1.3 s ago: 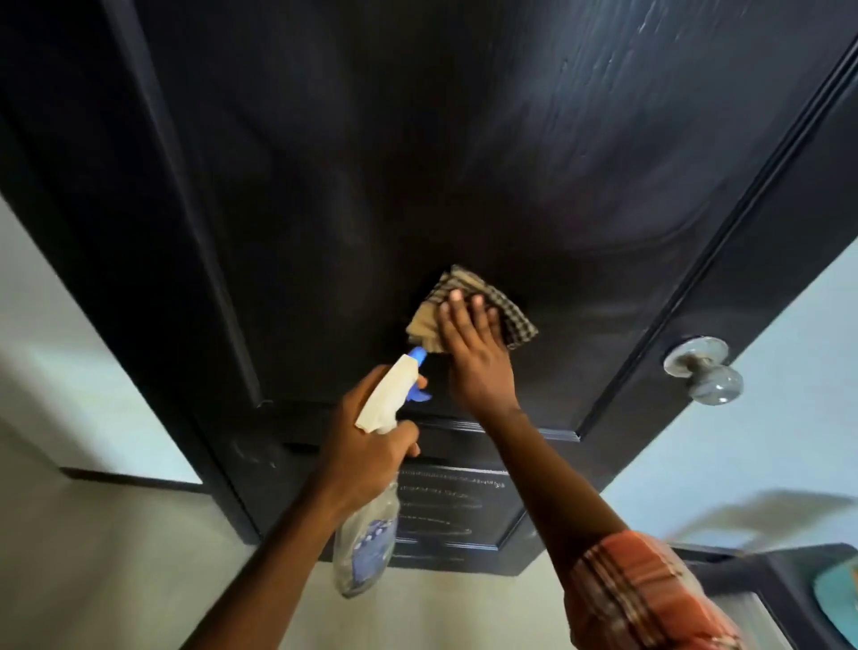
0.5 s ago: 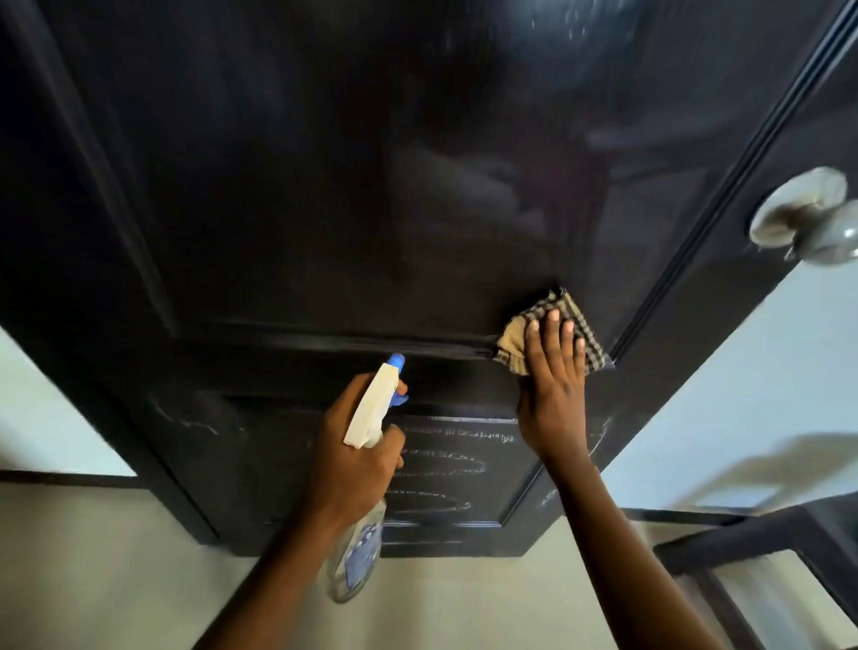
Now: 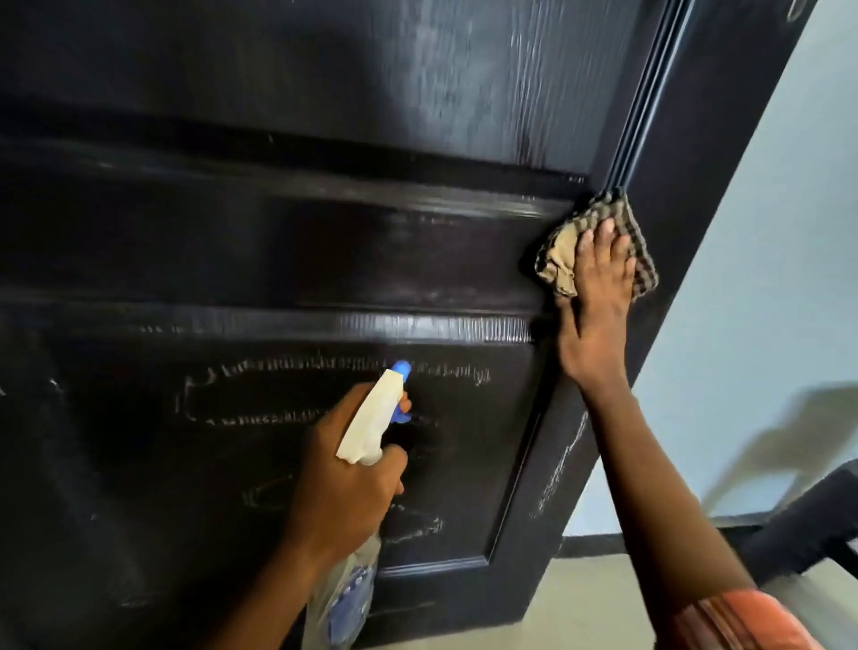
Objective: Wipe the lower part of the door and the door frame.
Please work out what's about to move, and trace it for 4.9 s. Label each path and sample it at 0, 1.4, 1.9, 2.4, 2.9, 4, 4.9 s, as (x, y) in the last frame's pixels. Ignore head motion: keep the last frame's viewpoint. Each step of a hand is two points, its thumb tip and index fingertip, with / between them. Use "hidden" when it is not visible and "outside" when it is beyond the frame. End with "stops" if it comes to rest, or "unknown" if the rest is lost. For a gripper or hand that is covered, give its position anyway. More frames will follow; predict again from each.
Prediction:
clear spray bottle with white and blue trigger: (351, 529) (553, 539) (542, 600) (514, 615) (487, 620) outside outside
checkered beige cloth: (595, 249) (632, 310) (592, 387) (527, 520) (539, 502) (517, 576) (537, 588)
left hand: (402, 444)/(411, 395) (565, 477)/(572, 448) (561, 563)/(544, 525) (533, 595)/(535, 558) (505, 591)/(505, 564) outside/(449, 614) outside/(419, 608)
right hand: (562, 283)/(589, 233) (608, 349)/(613, 296) (577, 417)/(573, 377) (525, 549)/(504, 520) (523, 530)/(520, 496) (500, 605)/(524, 565) (515, 612)/(527, 587)

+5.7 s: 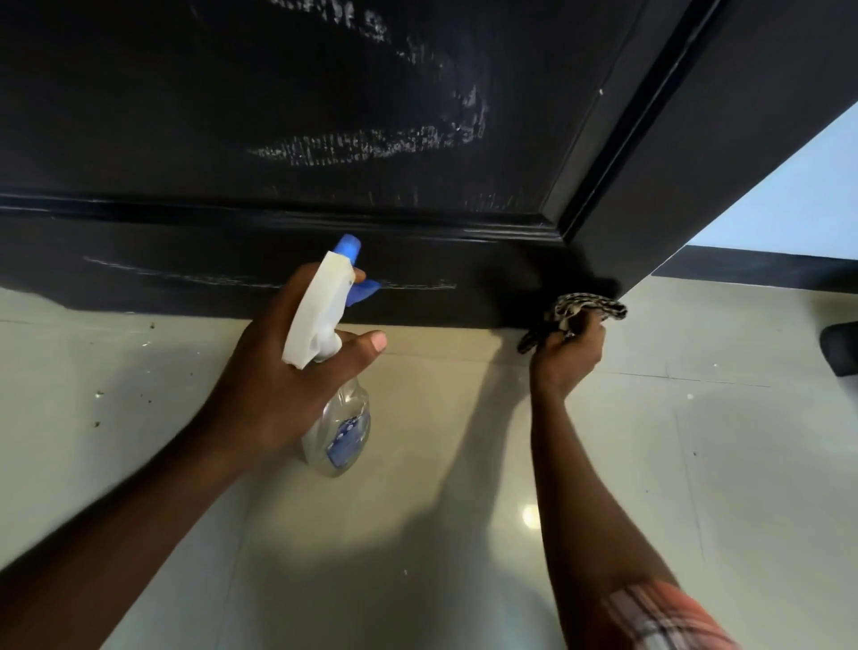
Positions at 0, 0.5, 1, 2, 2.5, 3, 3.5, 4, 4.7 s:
clear spray bottle with white and blue trigger: (331, 369) (236, 383) (208, 379) (142, 355) (46, 387) outside outside outside outside
checkered beige cloth: (576, 315) (364, 285) (534, 282) (378, 286) (386, 301) (223, 283) (349, 261) (116, 248) (313, 276)
left hand: (381, 344)/(337, 264) (300, 371)/(268, 303) (270, 364)/(203, 280) (185, 338)/(131, 261) (88, 360)/(35, 302) outside outside outside outside
right hand: (558, 340)/(565, 320) (355, 309)/(358, 296) (514, 283)/(527, 283) (361, 300)/(369, 296) (373, 320)/(384, 309) (208, 290)/(216, 280) (327, 276)/(336, 266) (99, 264)/(106, 243) (285, 278)/(319, 268)

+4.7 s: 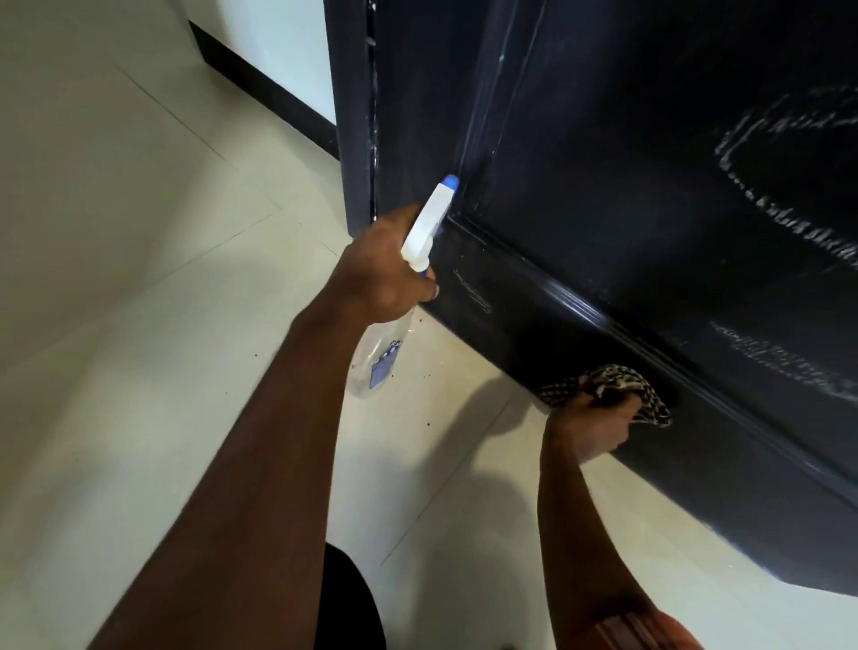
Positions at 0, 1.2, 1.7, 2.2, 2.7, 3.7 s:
clear spray bottle with white and blue trigger: (399, 295) (333, 281) (307, 276) (287, 285) (293, 183) (326, 75)
checkered beige cloth: (614, 394) (412, 248) (437, 289) (419, 267) (418, 21) outside
left hand: (444, 279)/(436, 217) (359, 282)/(354, 241) (335, 275)/(330, 233) (319, 277)/(317, 223) (335, 165)/(319, 82) outside
right hand: (594, 381)/(619, 389) (402, 250)/(413, 245) (420, 293)/(432, 287) (406, 304)/(407, 294) (395, 80)/(370, 2) outside

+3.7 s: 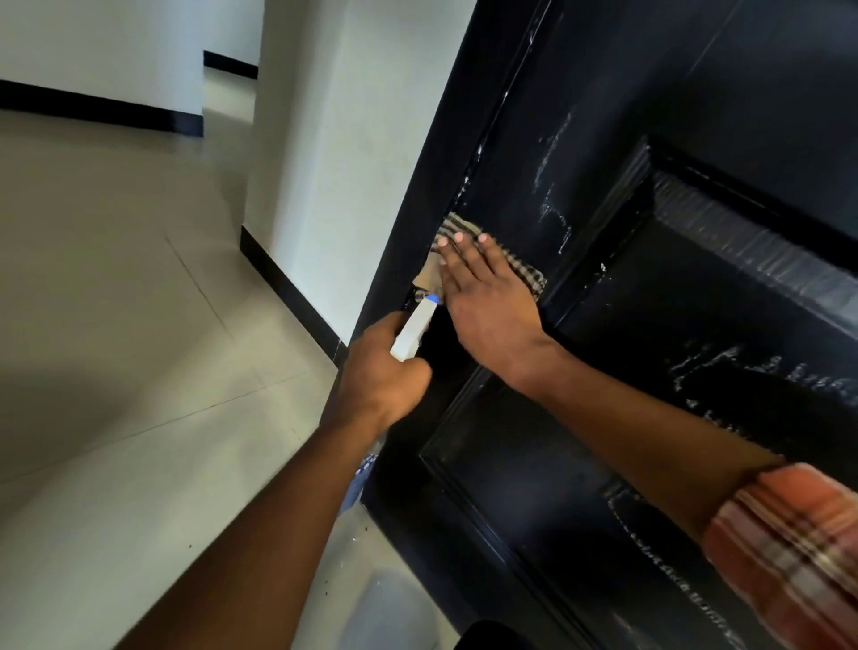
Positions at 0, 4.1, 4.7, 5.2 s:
clear spray bottle with white and blue trigger: (382, 409) (594, 543) (545, 536) (512, 532)
checkered beige cloth: (475, 261) hidden hidden outside
left hand: (416, 370)/(429, 339) (644, 556)/(691, 523) unknown

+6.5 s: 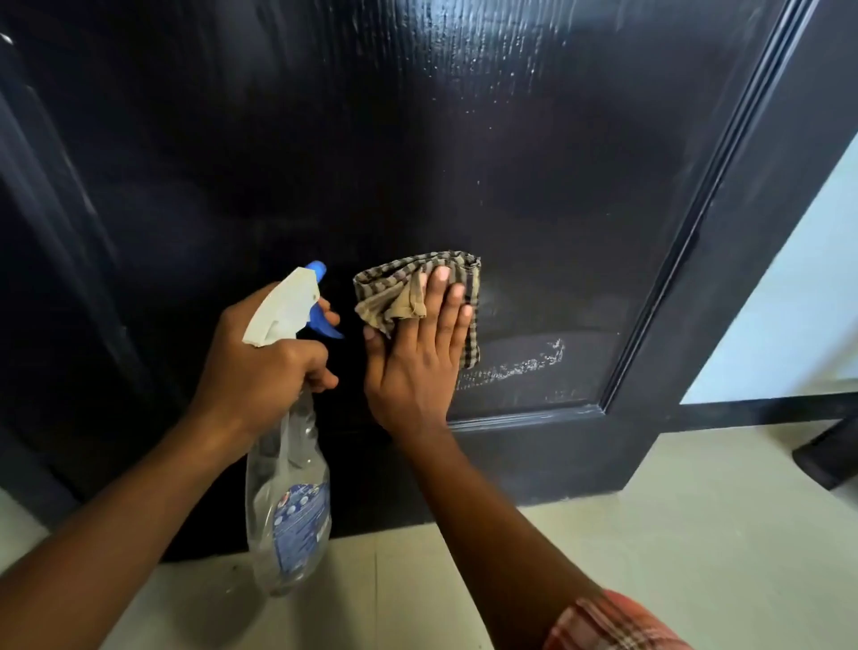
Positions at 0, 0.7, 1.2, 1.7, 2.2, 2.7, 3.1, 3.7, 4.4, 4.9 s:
clear spray bottle with white and blue trigger: (288, 436) (301, 474) (275, 515) (134, 528) (46, 544) outside outside (23, 491) (54, 482) (63, 483)
checkered beige cloth: (420, 300) (474, 361) (593, 380) (241, 395) (455, 338) (180, 326) (472, 280) outside (199, 211) (311, 407)
left hand: (329, 370)/(342, 321) (342, 417)/(362, 368) (318, 467)/(333, 416) (168, 479)/(176, 419) (87, 478)/(105, 432) (19, 474)/(23, 416) (37, 432)/(49, 374) (59, 399)/(75, 351) (90, 397)/(106, 353) (94, 399)/(117, 342)
right hand: (372, 324)/(427, 274) (436, 377)/(489, 344) (565, 380)/(599, 376) (216, 424)/(241, 371) (404, 343)/(468, 330) (173, 367)/(163, 298) (408, 270)/(486, 276) (36, 44)/outside (225, 249)/(134, 189) (339, 427)/(299, 407)

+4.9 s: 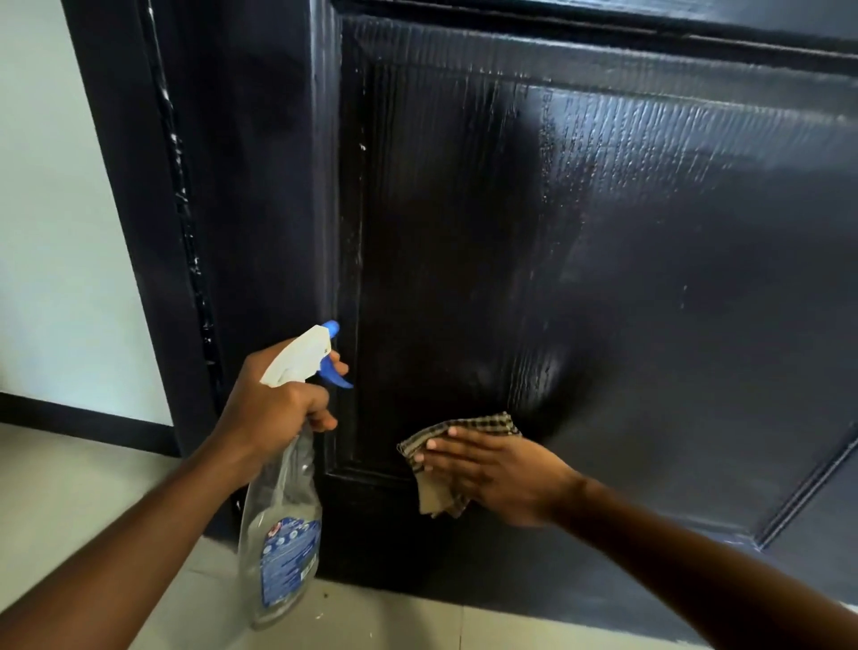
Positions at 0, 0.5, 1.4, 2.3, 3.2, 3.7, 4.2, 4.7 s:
clear spray bottle with white and blue trigger: (286, 476) (356, 464) (334, 467) (108, 548) (133, 289) outside hidden hidden
checkered beige cloth: (453, 458) (599, 284) (602, 305) (236, 330) (237, 20) outside outside hidden
left hand: (317, 410)/(344, 367) (396, 397)/(417, 358) (355, 395)/(383, 350) (123, 442)/(137, 399) (163, 274)/(188, 213) unknown
right hand: (479, 485)/(440, 455) (561, 322)/(590, 258) (548, 327)/(606, 273) (238, 368)/(195, 326) (263, 65)/(192, 10) outside outside unknown

